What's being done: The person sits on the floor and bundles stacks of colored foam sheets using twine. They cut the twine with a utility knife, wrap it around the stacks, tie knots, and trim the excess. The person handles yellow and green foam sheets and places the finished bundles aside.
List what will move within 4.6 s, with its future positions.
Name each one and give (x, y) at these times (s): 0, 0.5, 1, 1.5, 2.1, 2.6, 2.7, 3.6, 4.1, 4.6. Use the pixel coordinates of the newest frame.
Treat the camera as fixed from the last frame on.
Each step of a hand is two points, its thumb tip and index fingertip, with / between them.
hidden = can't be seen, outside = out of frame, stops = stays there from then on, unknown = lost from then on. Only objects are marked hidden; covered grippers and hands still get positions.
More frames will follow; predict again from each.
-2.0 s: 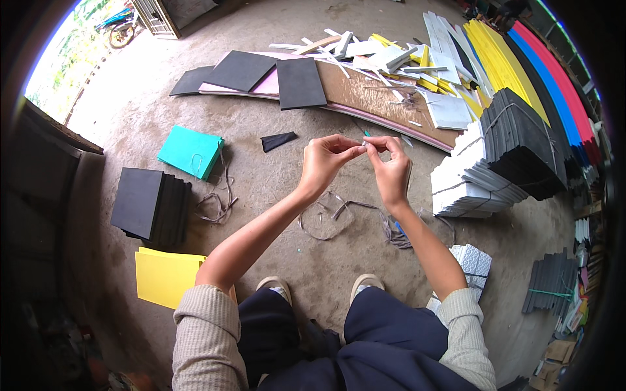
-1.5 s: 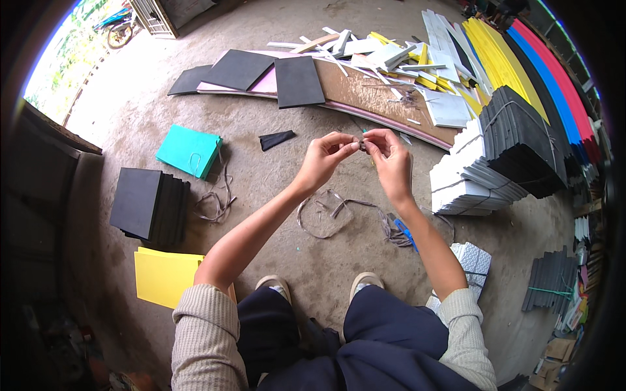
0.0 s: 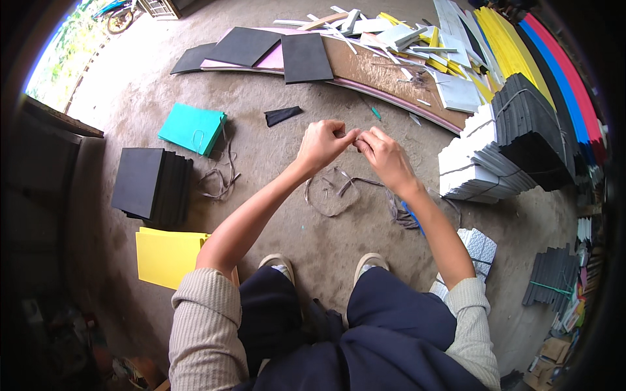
length of grey twine: (356, 143) (344, 166) (327, 119) (312, 142) (334, 133) (336, 131) (338, 129) (330, 132) (345, 149) (336, 168)
left hand: (352, 133)/(336, 141) (344, 144)/(338, 141) (279, 134)/(278, 147) (304, 116)/(314, 115) (330, 124)/(331, 125) (334, 123)/(335, 123) (330, 117)/(333, 119) (242, 179)/(234, 184) (246, 196)/(240, 190) (325, 179)/(321, 160)
right hand: (360, 143)/(363, 142) (355, 162)/(359, 165) (443, 91)/(437, 93) (326, 148)/(322, 143) (337, 132)/(337, 131) (340, 129)/(340, 129) (343, 126)/(342, 125) (479, 70)/(477, 61) (473, 78)/(472, 78) (357, 156)/(357, 145)

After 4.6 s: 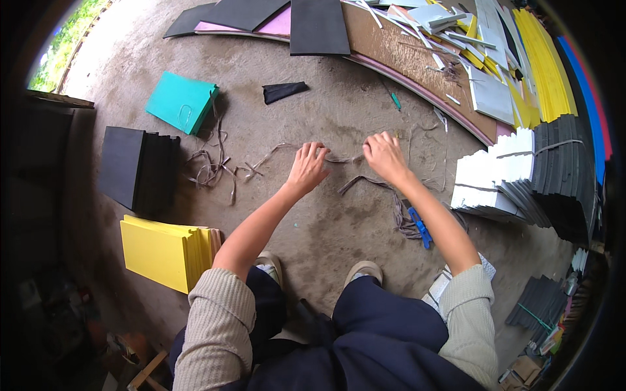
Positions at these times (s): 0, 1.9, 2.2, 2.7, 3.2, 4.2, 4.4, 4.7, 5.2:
length of grey twine: (344, 160) (325, 129) (271, 155) (275, 108) (326, 98) (320, 132) (339, 128) (340, 150) (316, 152)
left hand: (330, 170)/(328, 149) (215, 135)/(208, 138) (270, 108)/(258, 115) (214, 132)/(212, 142) (204, 145)/(195, 152) (237, 164)/(233, 168) (255, 156)/(249, 162) (273, 157)/(265, 158) (257, 172)/(254, 163)
right hand: (371, 150)/(372, 136) (475, 131)/(475, 135) (416, 128)/(424, 91) (385, 74)/(390, 82) (520, 71)/(519, 74) (423, 100)/(429, 103) (437, 103)/(443, 107) (425, 120)/(429, 109) (391, 102)/(392, 92)

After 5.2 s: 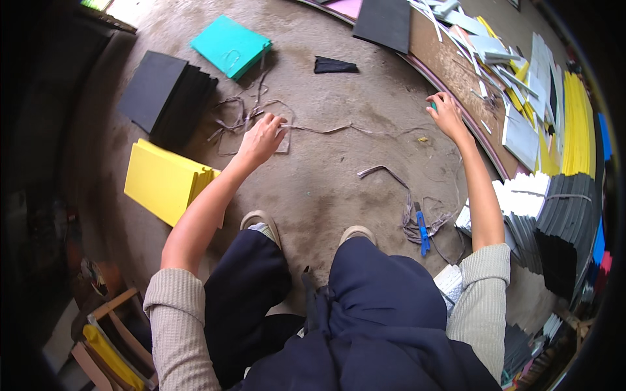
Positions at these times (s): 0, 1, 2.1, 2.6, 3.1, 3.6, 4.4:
stack of yellow foam sheets: (166, 182) (168, 184) (174, 179) (178, 153) (340, 114) (343, 105) (350, 139)
length of grey twine: (352, 127) (277, 145) stops
left hand: (286, 131)/(285, 122) (168, 200)/(173, 199) (173, 194)/(186, 191) (190, 183)/(190, 155) (269, 107)/(242, 85) (282, 36)/(263, 7) (403, 133)/(401, 92)
right hand: (428, 109)/(431, 100) (184, 171)/(195, 141) (191, 158)/(203, 163) (195, 144)/(217, 101) (337, 128)/(373, 87) (339, 133)/(388, 89) (345, 175)/(390, 136)

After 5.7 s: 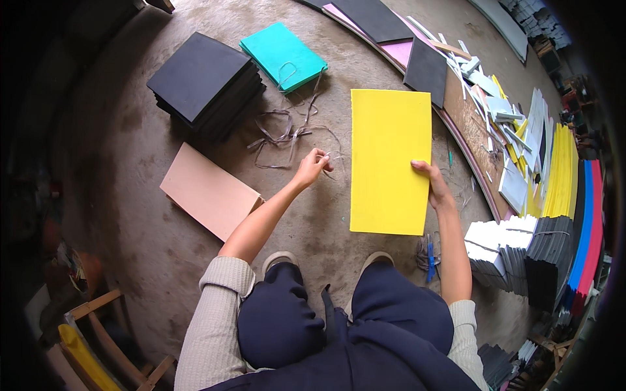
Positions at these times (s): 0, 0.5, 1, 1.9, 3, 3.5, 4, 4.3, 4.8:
stack of yellow foam sheets: (389, 161) (362, 165) (347, 167) (400, 172) (393, 173) (393, 175) (380, 164) stops
length of grey twine: (333, 158) (462, 177) (462, 177) (443, 150) (401, 178) (472, 186) (436, 189) (434, 171) (425, 170)
left hand: (329, 158)/(327, 159) (332, 148)/(325, 139) (319, 151)/(327, 156) (386, 155)/(369, 151) (380, 184)/(351, 174) (367, 151)/(354, 156) (370, 144)/(362, 149) (376, 152)/(371, 157) (381, 159)/(377, 158)
right hand: (414, 164)/(415, 150) (384, 163)/(371, 159) (386, 169)/(388, 154) (430, 167)/(432, 162) (421, 191)/(421, 193) (429, 170)/(431, 177) (394, 164)/(393, 175) (395, 165)/(385, 170) (381, 165)/(378, 162)

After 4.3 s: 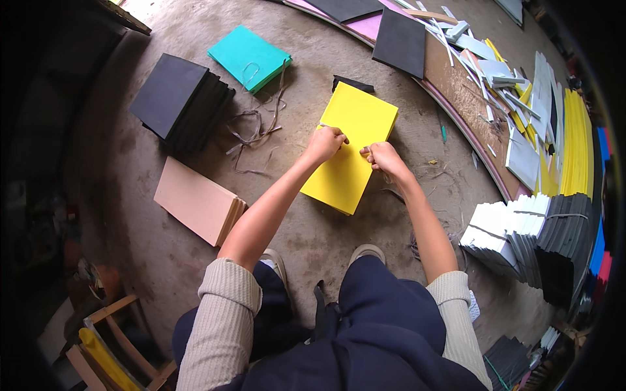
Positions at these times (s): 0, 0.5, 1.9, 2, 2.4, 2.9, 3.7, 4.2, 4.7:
stack of yellow foam sheets: (349, 148) (349, 148) (349, 148) (349, 148) (349, 148) (339, 148) (327, 140) stops
length of grey twine: (362, 152) (343, 153) (374, 127) (376, 127) (372, 120) (341, 120) (311, 131) (310, 128) (315, 140)
left hand: (345, 136)/(343, 142) (352, 143)/(349, 142) (336, 154)/(330, 155) (337, 154)/(331, 156) (327, 155)/(321, 163) (315, 188)/(311, 202) (265, 153)/(264, 167) (266, 166)/(266, 177) (273, 161)/(277, 171)
right hand: (369, 146)/(361, 154) (353, 150)/(351, 147) (405, 109)/(404, 118) (409, 109)/(406, 119) (387, 88)/(394, 84) (371, 96)/(376, 94) (395, 119)/(397, 127) (393, 124)/(393, 129) (396, 123)/(393, 131)

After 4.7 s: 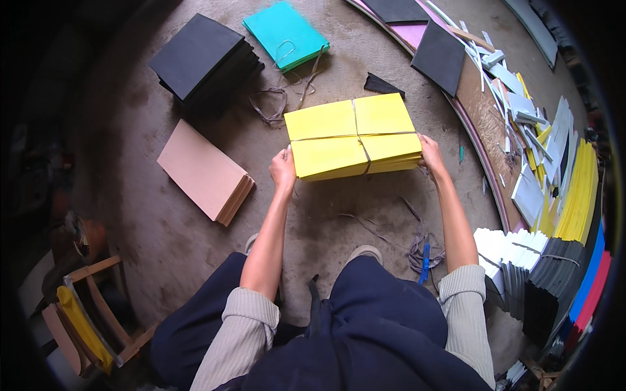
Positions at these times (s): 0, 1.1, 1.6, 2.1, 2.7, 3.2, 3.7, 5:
length of grey twine: (358, 136) (353, 148) (350, 137) (353, 141) (352, 138) (353, 138) (356, 139) (358, 134)
left hand: (289, 145)/(291, 156) (273, 155)/(285, 157) (283, 122)/(292, 121) (319, 131)/(315, 139) (332, 131)/(324, 136) (351, 142)/(339, 140) (352, 139)/(344, 141) (354, 127)/(355, 132)
right hand: (419, 134)/(413, 140) (433, 146)/(423, 148) (426, 133)/(419, 138) (383, 140)/(384, 144) (375, 136)/(374, 142) (364, 140)/(366, 137) (361, 138)/(368, 132) (370, 140)/(373, 137)

